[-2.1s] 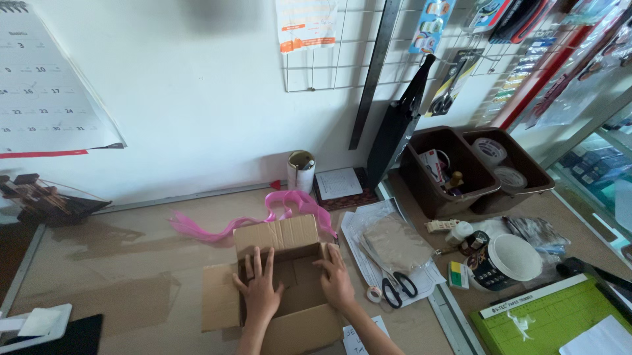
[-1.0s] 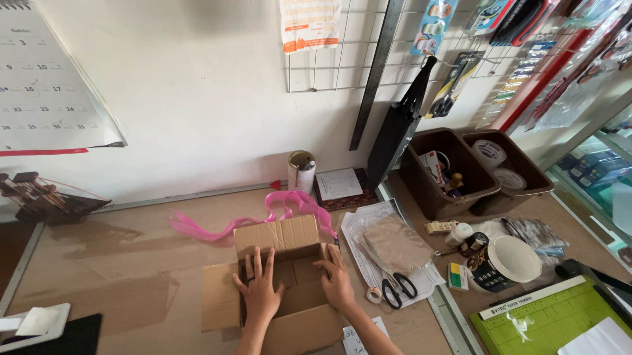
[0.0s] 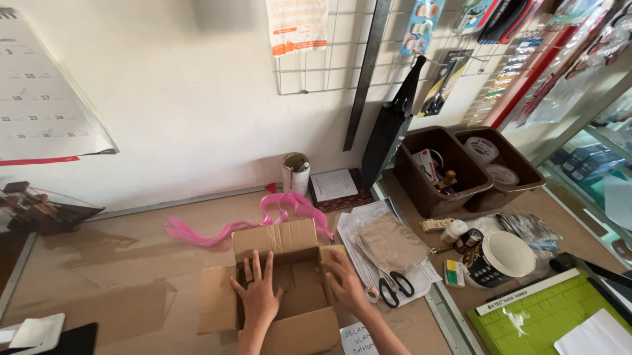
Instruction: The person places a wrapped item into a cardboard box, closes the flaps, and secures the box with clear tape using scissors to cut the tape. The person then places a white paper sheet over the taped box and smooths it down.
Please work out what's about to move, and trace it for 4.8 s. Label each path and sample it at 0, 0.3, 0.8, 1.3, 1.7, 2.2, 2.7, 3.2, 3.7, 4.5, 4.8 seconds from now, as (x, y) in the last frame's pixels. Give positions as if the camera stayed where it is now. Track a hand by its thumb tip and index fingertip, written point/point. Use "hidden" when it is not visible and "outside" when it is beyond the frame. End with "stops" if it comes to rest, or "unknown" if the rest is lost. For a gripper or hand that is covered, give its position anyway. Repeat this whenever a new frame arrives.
beige item in clear plastic wrap: (392, 244) (392, 244) (392, 244) (387, 244) (386, 242) (383, 230) (342, 250) (315, 257) (292, 267) (281, 290) (284, 292)
left hand: (279, 290)/(270, 254) (279, 291)/(270, 253) (288, 273)/(280, 254) (356, 275)/(360, 253) (363, 276)/(368, 260) (356, 237)/(329, 205) (306, 260)/(307, 238) (273, 256)/(288, 255) (261, 269)/(267, 265) (249, 287)/(245, 272) (262, 295)/(258, 278)
right hand: (329, 275)/(326, 264) (381, 264)/(384, 250) (404, 252)/(430, 248) (400, 257)/(415, 249) (403, 253)/(415, 241) (410, 241)/(426, 227) (382, 240)/(393, 217) (371, 228)/(364, 203) (322, 258)/(326, 236) (309, 277)/(307, 262) (311, 283)/(303, 270)

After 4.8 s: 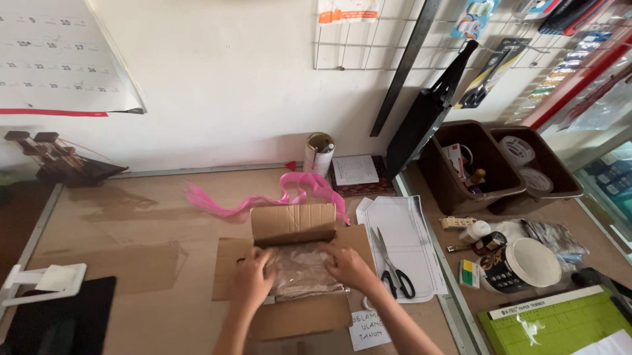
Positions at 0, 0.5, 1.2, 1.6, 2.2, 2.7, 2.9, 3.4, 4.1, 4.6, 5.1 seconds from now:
left hand: (276, 270)/(273, 253) (276, 284)/(283, 277) (274, 279)/(293, 265) (268, 281)/(294, 263) (231, 272)/(204, 251) (227, 277)/(214, 257) (227, 279)/(215, 259) (251, 281)/(241, 254) (237, 303)/(270, 274) (267, 312)/(269, 275) (270, 309)/(269, 274)
right hand: (325, 264)/(319, 250) (320, 284)/(322, 272) (321, 283)/(304, 260) (323, 286)/(307, 260) (363, 260)/(380, 235) (353, 264)/(339, 243) (338, 273)/(326, 252) (333, 274)/(321, 253) (333, 274)/(322, 253) (319, 250)/(313, 196) (329, 261)/(318, 246)

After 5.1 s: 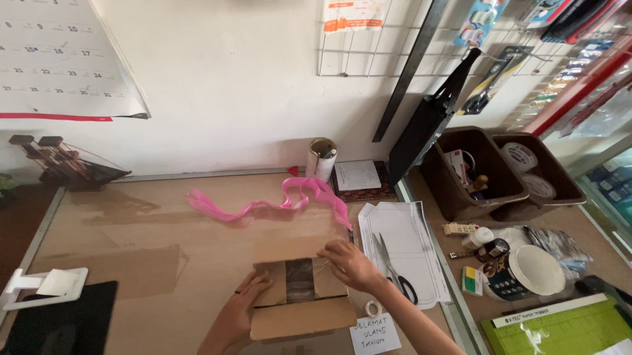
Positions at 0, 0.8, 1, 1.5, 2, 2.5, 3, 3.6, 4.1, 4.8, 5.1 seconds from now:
brown cardboard box: (300, 284) (302, 273) stops
small roll of clear tape: (373, 309) (373, 309) (373, 309) (373, 309) (373, 309) (373, 309) (369, 306) (360, 271) (340, 257) (344, 267) (346, 268)
left hand: (272, 316)/(272, 280) (272, 284)/(249, 261) (271, 275)/(247, 258) (270, 278)/(272, 252) (286, 262)/(282, 241) (286, 263)/(285, 242) (286, 262)/(285, 242) (286, 264)/(283, 243) (290, 263)/(285, 243) (325, 278)/(332, 269) (326, 280)/(335, 273)
right hand: (332, 267)/(321, 252) (349, 263)/(335, 244) (334, 268)/(334, 245) (332, 267)/(330, 251) (327, 267)/(336, 245) (329, 266)/(333, 246) (362, 306)/(370, 307) (357, 285)/(363, 280) (344, 269)/(338, 265) (355, 277)/(345, 277) (356, 277)/(341, 274)

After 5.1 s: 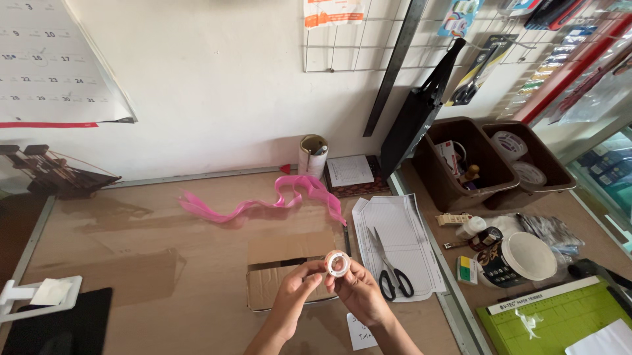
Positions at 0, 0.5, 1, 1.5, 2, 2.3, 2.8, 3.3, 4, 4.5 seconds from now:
small roll of clear tape: (337, 263) (335, 273) (332, 290) (334, 287) (326, 293) (327, 290) (327, 289) (324, 291) (328, 292) (330, 293)
left hand: (318, 277)/(327, 269) (320, 268)/(335, 270) (327, 282)/(323, 293) (326, 282)/(328, 290) (317, 285)/(332, 289) (318, 285)/(326, 292) (318, 287)/(323, 296) (320, 295)/(317, 294) (316, 296)/(320, 301) (319, 290)/(327, 302)
right hand: (348, 271)/(333, 269) (348, 280)/(333, 275) (343, 285)/(335, 290) (336, 278)/(338, 287) (343, 284)/(335, 296) (335, 283)/(328, 293) (341, 285)/(333, 294) (329, 292)/(329, 299) (337, 290)/(328, 297) (340, 294)/(331, 300)

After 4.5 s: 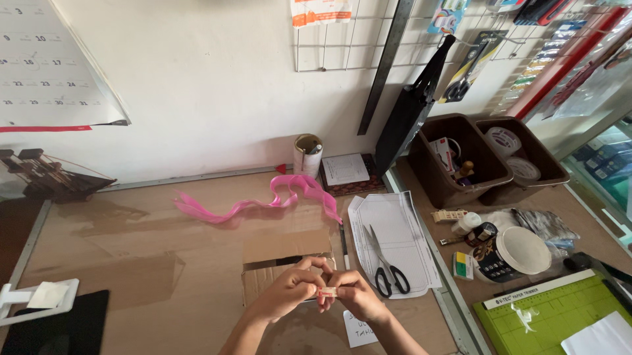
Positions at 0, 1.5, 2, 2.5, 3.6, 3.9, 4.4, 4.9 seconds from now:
small roll of clear tape: (327, 292) (329, 290) (316, 265) stops
left hand: (316, 289)/(323, 300) (317, 286)/(321, 292) (318, 282)/(317, 273) (319, 278)/(315, 267) (319, 280)/(311, 269) (318, 281)/(312, 272) (323, 277)/(314, 270) (323, 280)/(314, 272)
right hand: (337, 293)/(328, 298) (333, 285)/(332, 296) (333, 273)/(333, 259) (326, 273)/(326, 265) (326, 274)/(329, 260) (324, 274)/(325, 266) stops

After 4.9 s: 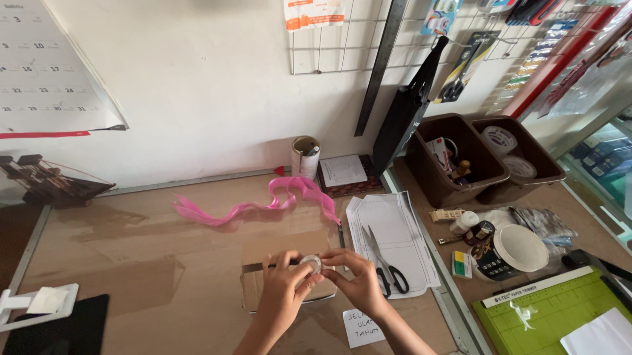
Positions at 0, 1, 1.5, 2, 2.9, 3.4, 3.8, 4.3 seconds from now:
left hand: (321, 278)/(312, 271) (320, 264)/(307, 266) (319, 254)/(309, 256) (319, 253)/(309, 256) stops
right hand: (323, 274)/(326, 265) (345, 259)/(344, 262) (343, 255)/(342, 257) (339, 252)/(336, 257) (339, 255)/(338, 258) (335, 258)/(335, 261) (333, 262)/(336, 261) (329, 256)/(335, 265)

